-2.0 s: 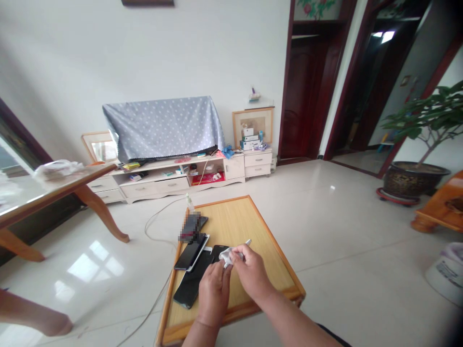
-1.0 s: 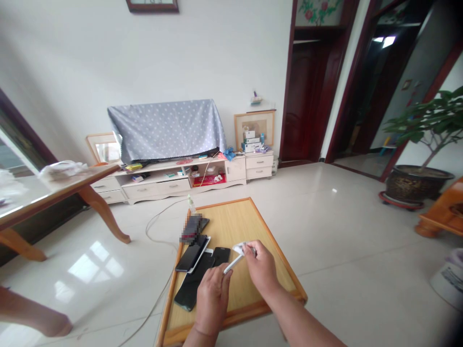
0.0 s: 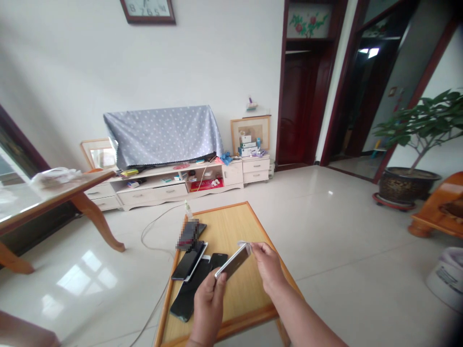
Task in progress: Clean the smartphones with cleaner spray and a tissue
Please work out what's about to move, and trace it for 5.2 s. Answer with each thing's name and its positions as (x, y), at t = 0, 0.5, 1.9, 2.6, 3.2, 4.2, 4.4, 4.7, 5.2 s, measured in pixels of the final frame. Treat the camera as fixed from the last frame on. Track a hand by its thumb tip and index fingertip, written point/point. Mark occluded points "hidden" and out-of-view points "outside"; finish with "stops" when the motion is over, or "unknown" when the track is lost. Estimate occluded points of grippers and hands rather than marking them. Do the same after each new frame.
white smartphone: (233, 262) (228, 261) (232, 263) (235, 263) (227, 262) (221, 262) stops
white tissue: (245, 247) (242, 243) (238, 267) (244, 255) (242, 256) (238, 272) (238, 261) stops
left hand: (226, 278)/(227, 275) (218, 271)/(224, 273) (225, 270)/(224, 265) (231, 274)/(231, 272) (226, 268)/(229, 270) (223, 269)/(221, 272) stops
right hand: (254, 242)/(251, 248) (250, 247)/(249, 251) (236, 265)/(240, 273) (243, 256)/(246, 263) (239, 260)/(242, 269) (238, 259)/(241, 271) (233, 269)/(238, 278) (235, 264)/(240, 273) (234, 265)/(239, 273)

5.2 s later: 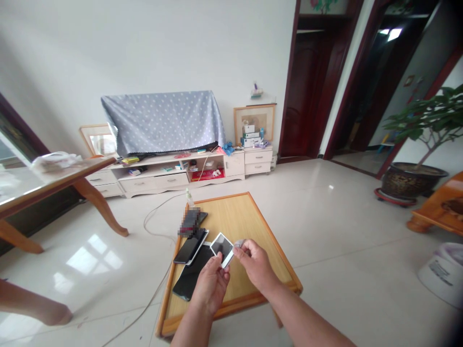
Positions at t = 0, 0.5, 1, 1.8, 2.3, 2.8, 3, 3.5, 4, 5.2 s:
white smartphone: (222, 250) (223, 249) (231, 255) (244, 272) (242, 265) (241, 265) (240, 265) (241, 264) (244, 268) (225, 255)
white tissue: (239, 245) hidden hidden (250, 237) (254, 240) (251, 238) (252, 240) (252, 236) (249, 243) (247, 247)
left hand: (224, 255)/(222, 256) (224, 255)/(223, 257) (229, 260)/(231, 263) (242, 274)/(240, 280) (240, 268)/(238, 274) (240, 269)/(239, 273) (240, 268)/(239, 272) (240, 268)/(238, 274) (244, 274)/(241, 280) (223, 257)/(225, 263)
right hand: (235, 251)/(240, 259) (228, 262)/(235, 269) (241, 248)/(247, 258) (248, 238)/(254, 247) (257, 235)/(253, 243) (251, 240)/(253, 246) (255, 241)/(252, 244) (253, 240)/(254, 245) (246, 245)/(248, 247) (250, 239)/(250, 240)

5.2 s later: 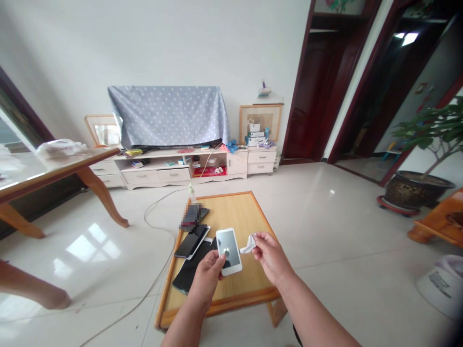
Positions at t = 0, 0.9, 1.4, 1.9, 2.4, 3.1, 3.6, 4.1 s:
white smartphone: (229, 252) (223, 249) (233, 253) (223, 247) (220, 245) (232, 221) (240, 197) (238, 195)
white tissue: (249, 245) (231, 259) (231, 259) (238, 255) (237, 254) stops
left hand: (227, 254)/(227, 259) (224, 254)/(225, 257) (235, 263)/(237, 266) (222, 250)/(224, 253) (222, 249)/(224, 252) (226, 242)/(225, 237) (218, 240)/(219, 237) (212, 237)/(213, 235)
right hand: (254, 237)/(254, 238) (239, 257)/(236, 259) (241, 258)/(237, 261) (241, 256)/(239, 258) (226, 264)/(229, 244) (234, 231)/(242, 220) (242, 204)/(248, 199) (238, 202)/(244, 200)

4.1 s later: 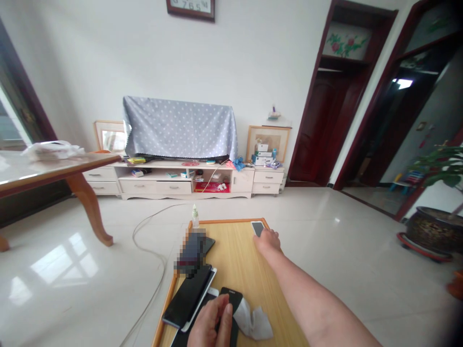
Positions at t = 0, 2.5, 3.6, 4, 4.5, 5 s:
small clear spray bottle: (195, 217) (196, 244) (261, 258) (274, 291) (294, 346) outside
small black smartphone: (231, 301) (231, 301) (231, 301) (231, 301) (228, 319) (231, 338)
left hand: (231, 309)/(230, 300) (170, 326)/(176, 310) (223, 341)/(222, 325) outside outside outside
right hand: (256, 236)/(263, 234) (209, 237)/(205, 241) (261, 268)/(257, 273) (281, 280)/(272, 283) (293, 324)/(282, 322) (291, 331)/(268, 310)

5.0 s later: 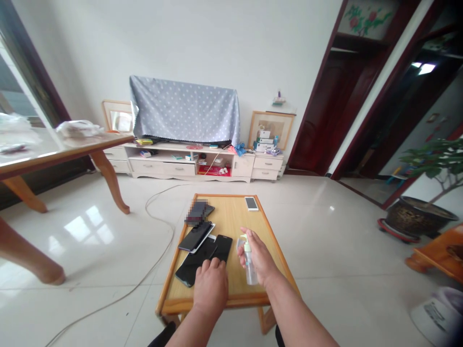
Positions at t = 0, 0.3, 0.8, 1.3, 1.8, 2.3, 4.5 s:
small clear spray bottle: (250, 262) (250, 263) (249, 262) (251, 257) (245, 256) (258, 262) (257, 252)
left hand: (226, 273)/(227, 270) (234, 274)/(235, 264) (235, 270)/(237, 272) (254, 272)/(251, 278) (245, 276)/(241, 279) (239, 275)/(239, 279) (250, 270)/(248, 261)
right hand: (250, 231)/(242, 230) (254, 231)/(242, 232) (256, 229)/(240, 236) (259, 229)/(245, 239) (251, 233)/(242, 254) (255, 234)/(252, 255) (262, 235)/(255, 241)

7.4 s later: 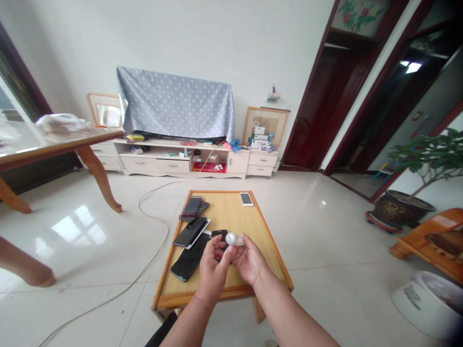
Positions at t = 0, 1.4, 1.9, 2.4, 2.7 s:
small clear spray bottle: (234, 239) (233, 243) (239, 243) (251, 248) (257, 258)
left hand: (229, 248)/(222, 237) (222, 244)/(220, 240) (229, 247)/(236, 254) (243, 259)/(242, 262) (244, 271)/(242, 280)
right hand: (241, 233)/(236, 236) (236, 235)/(234, 243) (261, 227)/(243, 232) (264, 224)/(250, 238) (253, 230)/(249, 249)

